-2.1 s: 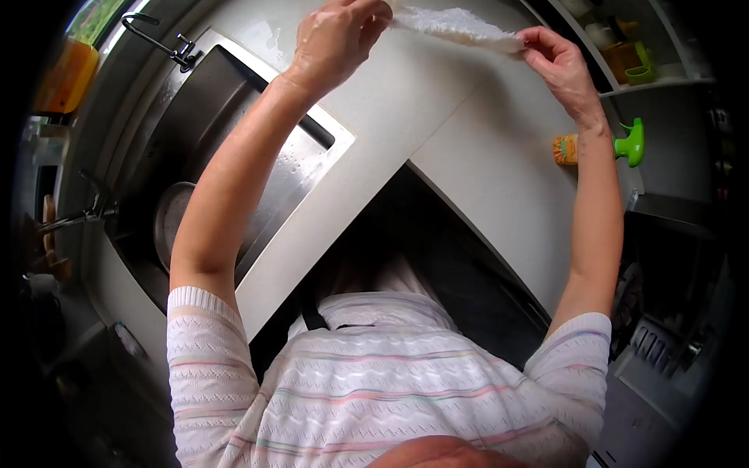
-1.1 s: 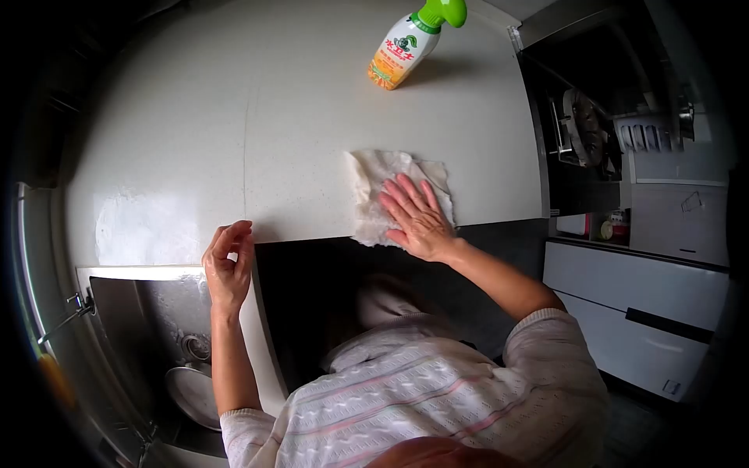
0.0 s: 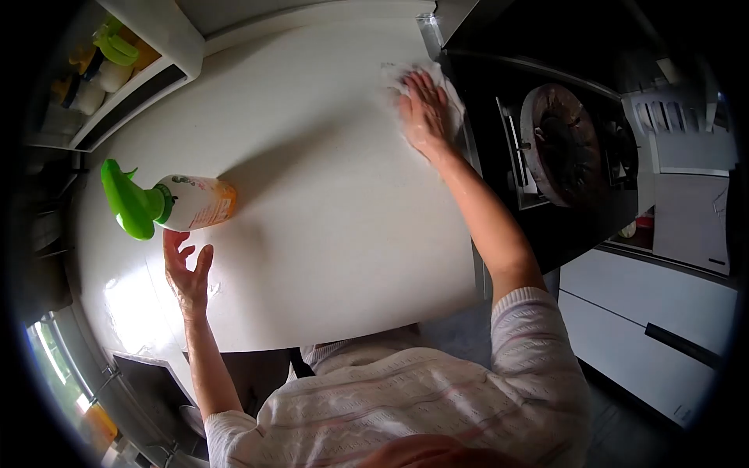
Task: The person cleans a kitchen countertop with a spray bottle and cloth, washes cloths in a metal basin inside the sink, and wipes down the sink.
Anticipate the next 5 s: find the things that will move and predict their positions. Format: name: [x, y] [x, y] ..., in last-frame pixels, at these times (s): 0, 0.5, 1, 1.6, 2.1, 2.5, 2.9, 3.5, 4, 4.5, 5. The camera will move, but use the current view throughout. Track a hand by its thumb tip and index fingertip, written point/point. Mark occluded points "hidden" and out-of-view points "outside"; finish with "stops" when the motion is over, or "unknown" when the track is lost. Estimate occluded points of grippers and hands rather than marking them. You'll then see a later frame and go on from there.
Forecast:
off-white cleaning cloth: [421, 99] [458, 83] [379, 290] [498, 231] [422, 250] [447, 71] [326, 49] [254, 125] [458, 71] [447, 45] [474, 134]
spray bottle with green trigger: [176, 202] [176, 202] [176, 202] [177, 200] [177, 201] [174, 214] [181, 231] [182, 242] [275, 85] [330, 37] [322, 51]
left hand: [208, 244]/[174, 222] [215, 240]/[206, 222] [193, 267]/[188, 253] [210, 223]/[168, 182] [206, 218]/[169, 184] [203, 219]/[177, 203] [208, 226]/[178, 213] [204, 240]/[178, 231] [303, 97]/[275, 82] [351, 45]/[325, 34] [269, 127]/[254, 106]
right hand: [403, 97]/[410, 77] [464, 69]/[457, 61] [401, 297]/[393, 288] [491, 235]/[510, 219] [416, 281]/[429, 248] [428, 63]/[446, 51] [307, 49]/[312, 35] [272, 105]/[261, 109] [436, 75]/[436, 66] [433, 45]/[433, 33] [455, 134]/[468, 124]

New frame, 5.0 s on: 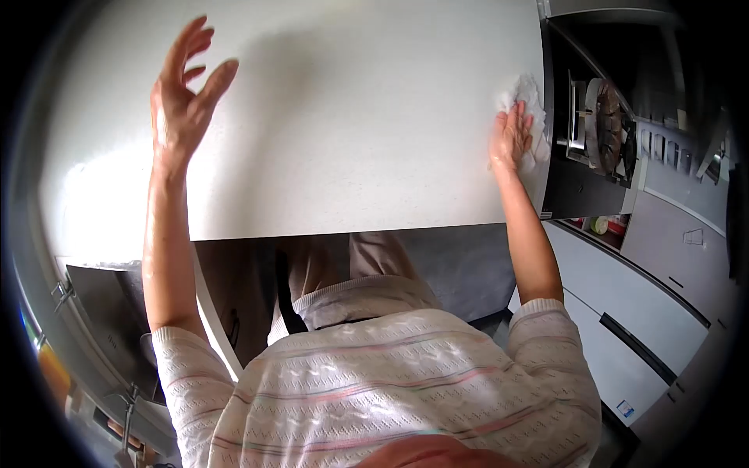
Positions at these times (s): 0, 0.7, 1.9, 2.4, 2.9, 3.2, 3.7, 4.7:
off-white cleaning cloth: [522, 119] [288, 128] [346, 106] [365, 82] [317, 132] [312, 98] [318, 170] [311, 138]
left hand: [234, 62]/[210, 21] [191, 250]/[173, 231] [191, 202]/[189, 189] [191, 203]/[190, 192] [192, 206]/[190, 193] [191, 204]/[190, 191] [193, 204]/[191, 193] [348, 147]/[344, 106]
right hand: [500, 112]/[515, 102] [277, 163]/[264, 130] [311, 95]/[317, 97] [328, 47]/[336, 50] [277, 126]/[282, 126] [266, 95]/[269, 94] [282, 183]/[285, 182] [518, 142]/[531, 126]

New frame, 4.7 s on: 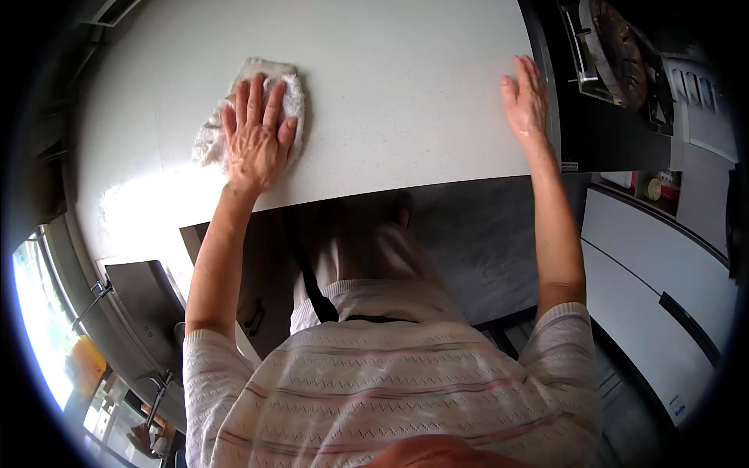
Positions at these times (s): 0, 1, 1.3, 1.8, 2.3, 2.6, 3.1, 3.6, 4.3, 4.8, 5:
off-white cleaning cloth: [253, 117] [189, 201] [185, 136] [134, 36] [96, 106] [88, 105] [80, 126] [82, 139] [87, 162] [71, 211] [86, 235]
left hand: [290, 117]/[279, 82] [219, 207]/[184, 180] [227, 129]/[201, 102] [151, 3]/[147, 1] [105, 90]/[99, 84] [93, 87]/[88, 86] [85, 105]/[78, 110] [81, 101]/[72, 111] [98, 146]/[92, 145] [68, 186]/[65, 191] [85, 226]/[84, 227]
right hand: [501, 76]/[514, 55] [520, 79]/[524, 63] [515, 82]/[524, 65] [217, 27]/[218, 5] stops

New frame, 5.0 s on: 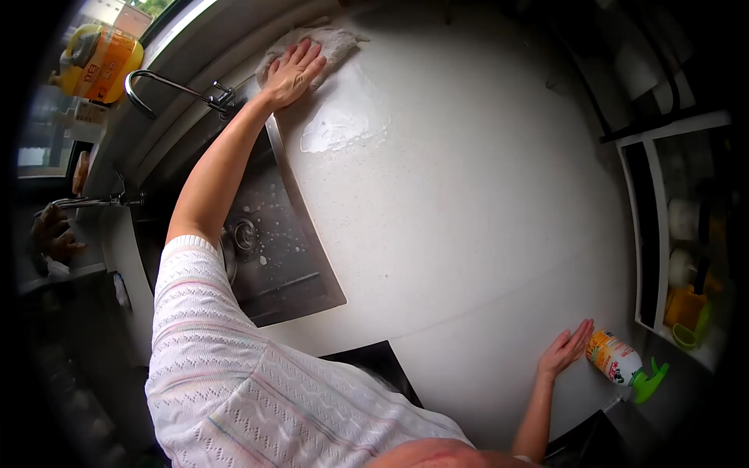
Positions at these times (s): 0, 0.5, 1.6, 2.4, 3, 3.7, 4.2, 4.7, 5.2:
off-white cleaning cloth: [307, 54] [374, 143] [257, 114] [338, 322] [179, 340] [158, 339] [131, 233] [131, 330] [125, 263]
white cloth with blue trim: [121, 290] [121, 290] [121, 290] [121, 290] [121, 290] [121, 290] [117, 301] [132, 368] [125, 336]
left hand: [326, 58]/[317, 41] [409, 176]/[411, 138] [286, 84]/[271, 72] [344, 344]/[339, 319] [185, 349]/[175, 335] [135, 333]/[129, 326] [118, 306]/[113, 300] [126, 371]/[125, 365] [120, 336]/[116, 332]
right hand: [569, 330]/[588, 319] [569, 327]/[588, 318] [571, 327]/[588, 316] [571, 322]/[588, 312] [578, 308]/[592, 300] [167, 359]/[154, 343] [129, 242]/[125, 221] [139, 347]/[131, 339] [129, 274]/[123, 258]

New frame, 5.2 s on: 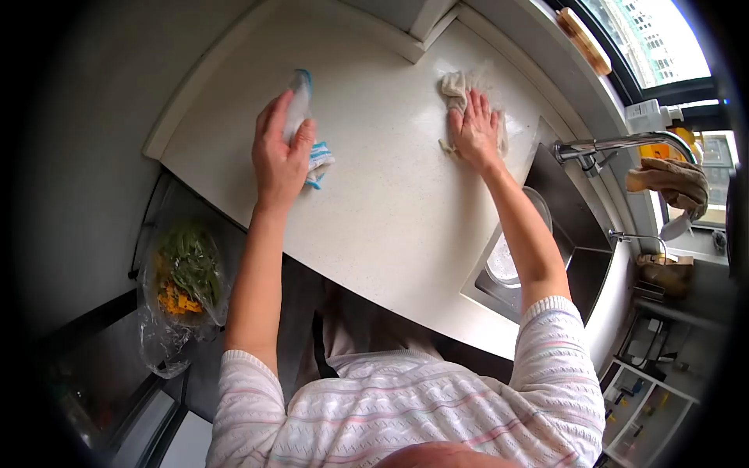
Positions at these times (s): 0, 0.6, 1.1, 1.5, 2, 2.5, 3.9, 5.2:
off-white cleaning cloth: [470, 108] [496, 84] [486, 214] [502, 123] [503, 213] [492, 254] [515, 235] [540, 241]
white cloth with blue trim: [304, 135] [331, 133] [332, 133] [328, 133] [428, 126] [438, 141] stops
left hand: [305, 119]/[295, 96] [331, 107]/[335, 94] [330, 108]/[335, 94] [328, 106]/[333, 94] [448, 110]/[451, 102] [557, 190]/[564, 182] [518, 215]/[509, 215] [545, 255]/[542, 256]
right hand: [447, 112]/[461, 91] [489, 69]/[502, 57] [459, 249]/[484, 219] [495, 122]/[504, 102] [502, 246]/[503, 223] [495, 248]/[496, 245] [527, 233]/[527, 232] [542, 212]/[537, 212]

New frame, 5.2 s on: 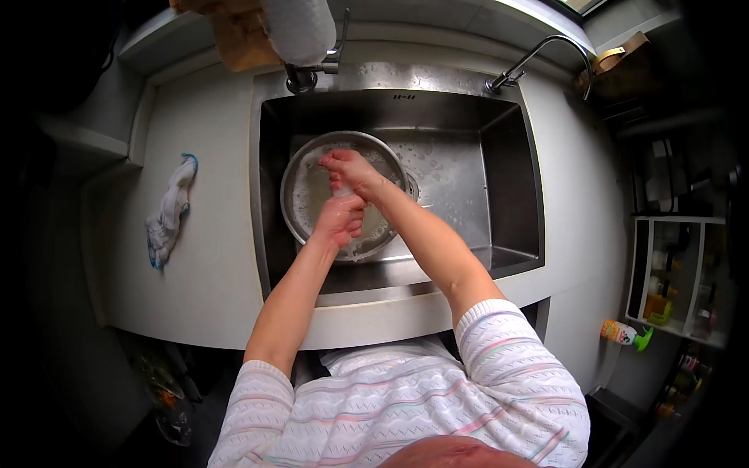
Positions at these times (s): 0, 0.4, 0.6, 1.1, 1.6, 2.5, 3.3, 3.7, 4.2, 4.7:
off-white cleaning cloth: [343, 190] [343, 191] [344, 178] [373, 149] [361, 156] hidden [365, 51] [462, 62] [393, 64] [373, 53]
left hand: [363, 199]/[357, 205] [354, 201]/[337, 196] [347, 180]/[333, 183] [350, 160]/[352, 149] [347, 160]/[348, 140] [261, 148]/[242, 122] stops
right hand: [321, 160]/[320, 163] [336, 162]/[340, 164] [359, 185]/[360, 188] [395, 163]/[397, 159] [424, 151]/[406, 143] [339, 4]/[347, 12] [350, 60]/[350, 48] [464, 83]/[465, 74] [405, 86]/[400, 73] [373, 66]/[365, 49]

